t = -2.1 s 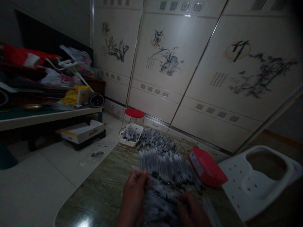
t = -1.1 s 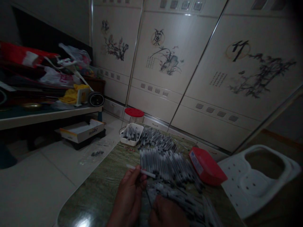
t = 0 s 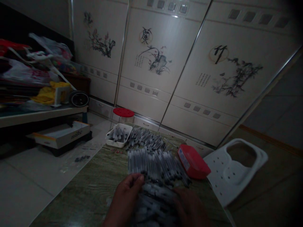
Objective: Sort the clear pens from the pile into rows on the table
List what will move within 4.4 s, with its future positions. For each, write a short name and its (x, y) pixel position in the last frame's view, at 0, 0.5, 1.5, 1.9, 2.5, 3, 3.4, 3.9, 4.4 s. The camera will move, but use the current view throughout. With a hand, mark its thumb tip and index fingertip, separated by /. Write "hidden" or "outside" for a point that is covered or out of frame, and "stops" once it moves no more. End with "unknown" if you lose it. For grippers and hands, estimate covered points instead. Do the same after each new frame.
clear pen with black tip: (156, 187) (150, 185) (139, 179) (133, 177) (130, 167) (127, 168) (126, 164) hidden hidden
left hand: (145, 176)/(146, 180) (140, 173)/(139, 179) (130, 169)/(131, 175) (124, 168)/(125, 171) (115, 169)/(117, 170) (113, 169)/(115, 171) (114, 169)/(115, 171) (115, 169)/(116, 172) (119, 168)/(120, 171)
right hand: (177, 199)/(172, 193) (166, 196)/(162, 196) (152, 187)/(147, 185) (147, 181)/(143, 180) (134, 172)/(135, 168) (129, 181)/(132, 175) (133, 171)/(136, 171) (160, 168)/(163, 172) (160, 167)/(162, 172)

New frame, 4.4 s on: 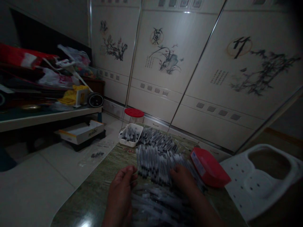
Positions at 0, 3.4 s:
left hand: (133, 167)/(134, 170) (189, 188)/(184, 191)
right hand: (173, 170)/(175, 175) (219, 222)/(207, 223)

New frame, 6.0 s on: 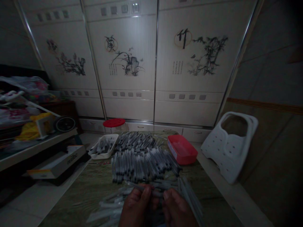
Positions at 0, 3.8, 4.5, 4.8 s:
clear pen with dark core: (151, 191) (144, 191) (140, 188) (144, 190)
left hand: (151, 187)/(151, 190) (147, 186)/(148, 193) (143, 184)/(145, 190) (147, 186)/(148, 191)

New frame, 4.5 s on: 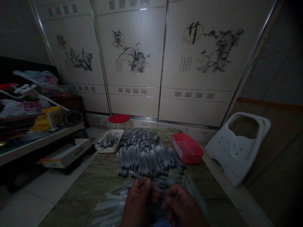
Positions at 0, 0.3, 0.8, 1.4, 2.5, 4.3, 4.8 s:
clear pen with dark core: (146, 182) (151, 185) (185, 192) (187, 191) (185, 191) hidden outside
left hand: (150, 179)/(151, 185) (154, 181)/(154, 186) (131, 171)/(131, 177) (150, 178)/(148, 172) (118, 173)/(119, 170) (111, 177)/(109, 181) unknown
right hand: (164, 197)/(167, 200) (164, 195)/(166, 201) (187, 189)/(188, 196) (192, 183)/(188, 186) (188, 191)/(186, 195) unknown

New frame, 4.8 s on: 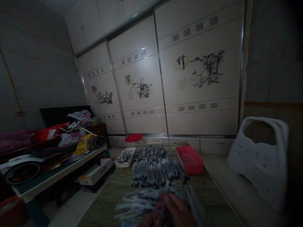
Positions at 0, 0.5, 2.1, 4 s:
clear pen with dark core: (163, 207) (161, 203) (159, 212) (188, 200)
right hand: (168, 193)/(160, 199) (165, 205)/(160, 217) (161, 213)/outside (188, 192)/(183, 198)

